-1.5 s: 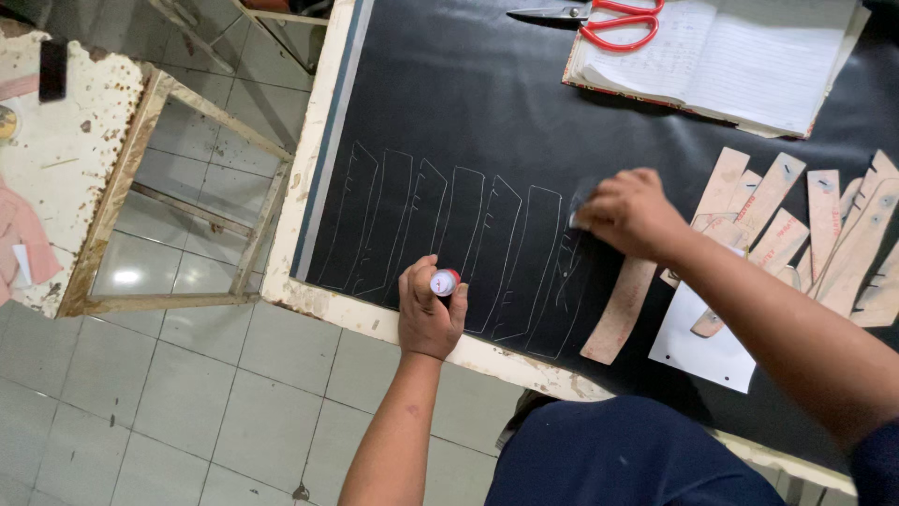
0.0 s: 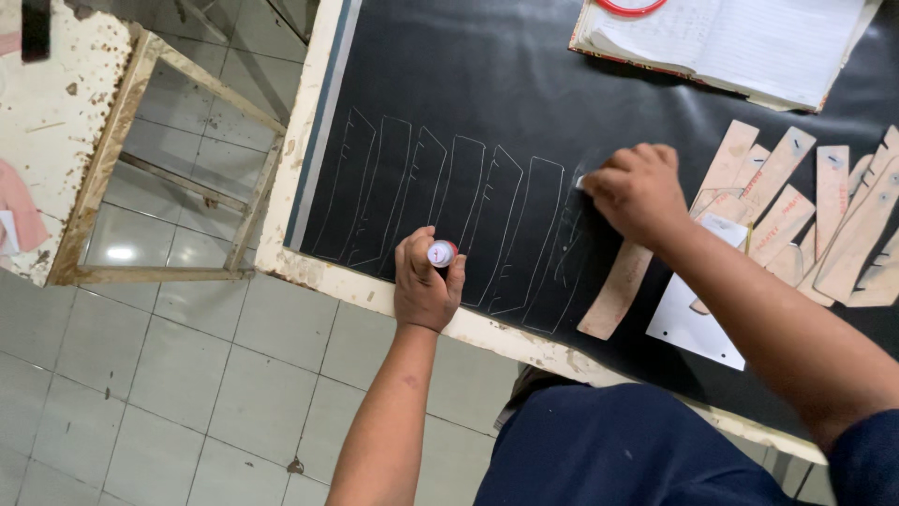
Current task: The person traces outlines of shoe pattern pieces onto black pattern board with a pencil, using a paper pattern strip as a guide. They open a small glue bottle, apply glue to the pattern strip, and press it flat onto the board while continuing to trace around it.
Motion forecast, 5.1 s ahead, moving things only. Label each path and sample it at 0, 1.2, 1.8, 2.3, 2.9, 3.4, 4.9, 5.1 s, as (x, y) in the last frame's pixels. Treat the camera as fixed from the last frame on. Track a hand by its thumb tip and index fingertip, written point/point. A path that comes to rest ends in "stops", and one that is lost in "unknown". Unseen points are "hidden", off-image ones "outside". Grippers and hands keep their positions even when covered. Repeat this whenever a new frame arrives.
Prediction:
small red and white bottle: (442, 253) (444, 253) (441, 254) (438, 254) (510, 308) (520, 321) (438, 285) (438, 282)
crumpled white tissue: (582, 183) (564, 310) (615, 193) (573, 327) (568, 319) (565, 332) (567, 284) (553, 326)
left hand: (463, 256)/(435, 239) (465, 256)/(438, 238) (462, 256)/(436, 241) (458, 261)/(433, 235) (511, 328)/(514, 289) (515, 331)/(537, 305) (460, 298)/(438, 258) (457, 296)/(438, 256)
right hand: (590, 198)/(582, 193) (586, 306)/(566, 298) (617, 203)/(610, 201) (582, 338)/(578, 327) (576, 322)/(572, 307) (568, 332)/(562, 316) (567, 295)/(567, 290) (557, 337)/(558, 331)

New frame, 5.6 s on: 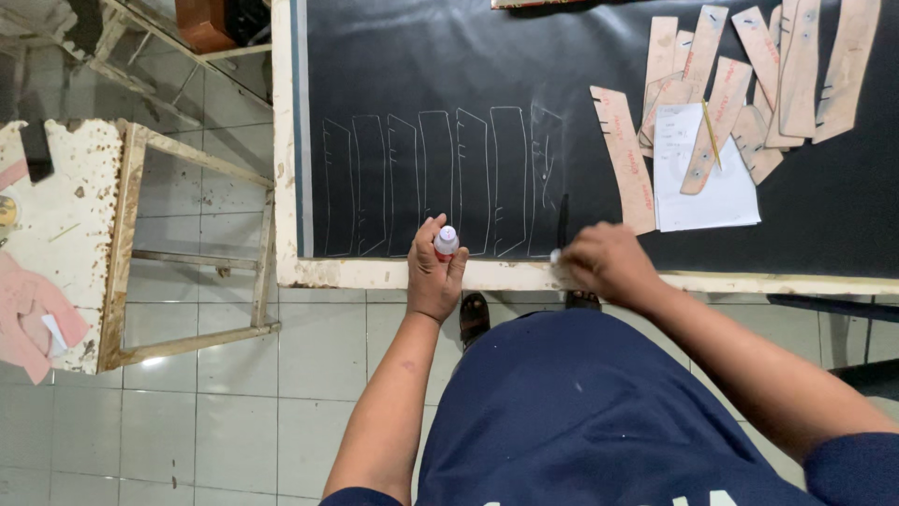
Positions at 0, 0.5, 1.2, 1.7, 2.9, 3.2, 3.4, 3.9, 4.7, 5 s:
crumpled white tissue: (556, 257) (532, 249) (539, 188) (532, 157) (517, 65) (515, 67) (512, 92) (553, 71) (543, 176) (534, 193)
right hand: (562, 267)/(565, 263) (547, 261)/(545, 254) (560, 209)/(556, 204) (559, 191)/(550, 186) (549, 118)/(549, 114) (551, 123)/(550, 119) (548, 138)/(546, 137) (572, 106)/(569, 105) (565, 194)/(558, 187) (564, 204)/(558, 208)

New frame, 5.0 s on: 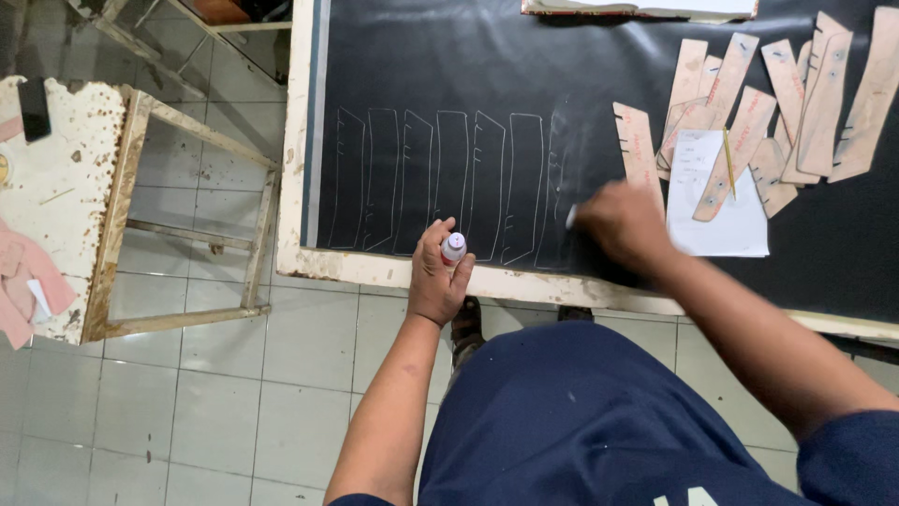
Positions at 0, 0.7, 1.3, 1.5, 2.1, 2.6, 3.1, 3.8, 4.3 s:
small red and white bottle: (454, 249) (454, 244) (456, 241) (458, 240) (430, 214) (419, 215) stops
crumpled white tissue: (573, 216) (593, 156) (585, 180) (596, 172) (544, 213) (536, 255) stops
notched tan pattern strip: (638, 169) (638, 169) (638, 169) (638, 169) (638, 169) (638, 169) (638, 169) (652, 188) (603, 219)
thin yellow pencil: (729, 164) (729, 164) (729, 164) (729, 164) (729, 164) (717, 144) (715, 153) (629, 204) (610, 206)
left hand: (472, 257)/(449, 226) (472, 255)/(449, 225) (472, 252)/(451, 224) (473, 251)/(451, 225) (449, 220)/(422, 196) (438, 228)/(397, 200) (519, 278)/(516, 242) (523, 274)/(518, 248) (525, 273)/(517, 254)
right hand: (580, 221)/(574, 224) (567, 191)/(562, 197) (578, 223)/(570, 227) (571, 227)/(565, 225) (527, 225)/(522, 212) (715, 175)/(723, 146) (720, 170)/(738, 158) (625, 220)/(648, 201) (602, 212)/(610, 215)

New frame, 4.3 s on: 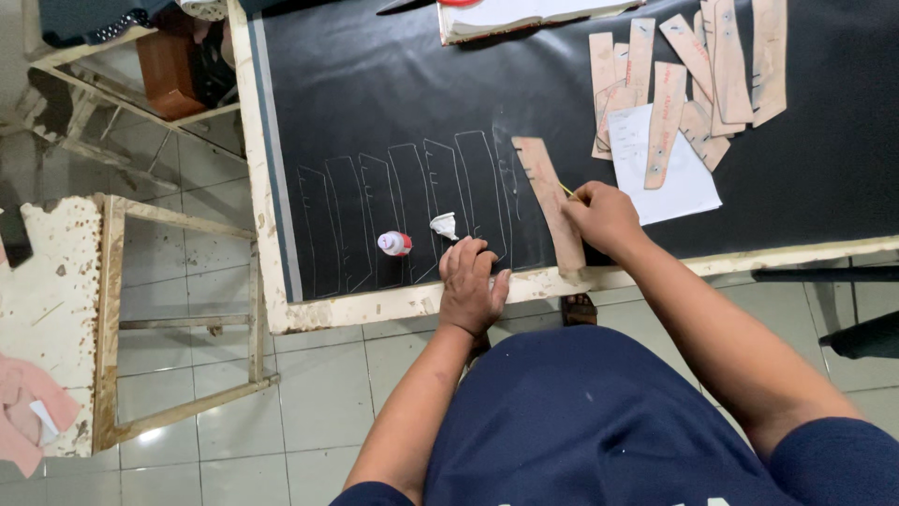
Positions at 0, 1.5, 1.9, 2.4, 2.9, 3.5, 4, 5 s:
notched tan pattern strip: (552, 201) (538, 192) (537, 191) (536, 191) (536, 192) (540, 187) (542, 189) (546, 178)
thin yellow pencil: (572, 194) (570, 225) (568, 225) (567, 225) (567, 226) (564, 203) (538, 227) (530, 200)
left hand: (506, 274)/(495, 258) (533, 257)/(530, 218) (532, 257)/(529, 220) (531, 257)/(529, 219) (531, 255)/(532, 220) (560, 261)/(539, 223) (591, 291)/(560, 255) (573, 267)/(558, 232)
right hand: (562, 200)/(572, 201) (562, 252)/(560, 214) (562, 252)/(558, 213) (562, 252)/(558, 213) (562, 253)/(558, 215) (569, 215)/(568, 200) (543, 231)/(542, 230) (532, 205)/(530, 201)

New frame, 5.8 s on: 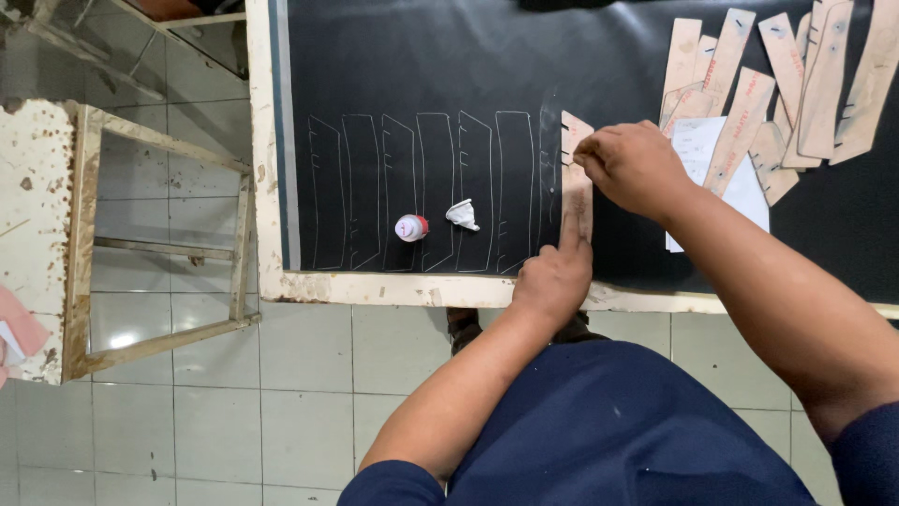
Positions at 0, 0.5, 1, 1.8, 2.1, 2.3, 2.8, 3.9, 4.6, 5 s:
notched tan pattern strip: (576, 183) (575, 183) (578, 185) (578, 186) (578, 186) (578, 186) (577, 189) (576, 194) (563, 177) (521, 160)
thin yellow pencil: (575, 155) (573, 143) (571, 124) (571, 109) (574, 96) (584, 108) (599, 170) (565, 278) (670, 198) (693, 222)
left hand: (574, 259)/(574, 236) (578, 255)/(578, 235) (579, 254)/(580, 233) (575, 253)/(578, 234) (572, 254)/(577, 235) (570, 252)/(580, 235) (567, 258)/(569, 217) (541, 227)/(566, 215) (567, 252)/(552, 206) (514, 216)/(496, 206)
right hand: (577, 159)/(581, 157) (572, 145)/(575, 142) (573, 125)/(574, 123) (573, 105)/(577, 100) (573, 98)/(575, 95) (584, 106)/(588, 103) (601, 171)/(603, 167) (573, 285)/(566, 274) (658, 207)/(662, 178) (667, 218)/(674, 194)

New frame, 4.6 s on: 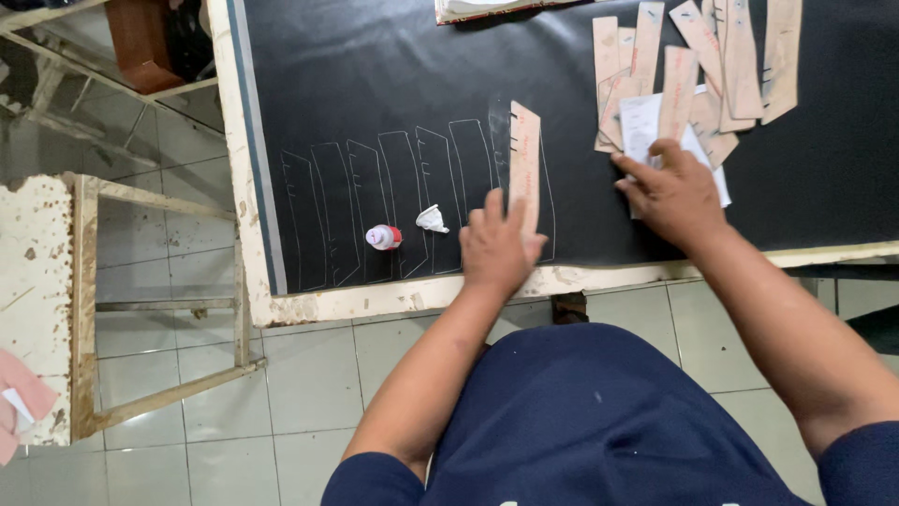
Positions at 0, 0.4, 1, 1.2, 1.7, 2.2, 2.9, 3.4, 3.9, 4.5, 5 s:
notched tan pattern strip: (524, 171) (483, 162) (548, 188) (542, 184) (538, 185) stops
thin yellow pencil: (628, 177) (652, 195) (595, 210) (577, 214) (567, 226) (569, 221) (570, 219) (570, 222) (555, 199) (531, 168) (536, 202)
left hand: (540, 242)/(519, 200) (486, 216)/(468, 209) (545, 237)/(531, 223) (529, 252)/(517, 193) (528, 251)/(525, 193) (528, 250)/(523, 193) (532, 250)/(524, 192) (534, 256)/(526, 194) (526, 253)/(539, 231) stops
right hand: (619, 187)/(616, 159) (627, 196)/(630, 172) (563, 222)/(564, 218) (555, 221)/(567, 206) (553, 232)/(559, 196) (556, 234)/(553, 194) (563, 239)/(554, 195) (559, 246)/(555, 198) (557, 202)/(555, 195) (537, 170)/(537, 164) (536, 204)/(539, 199)

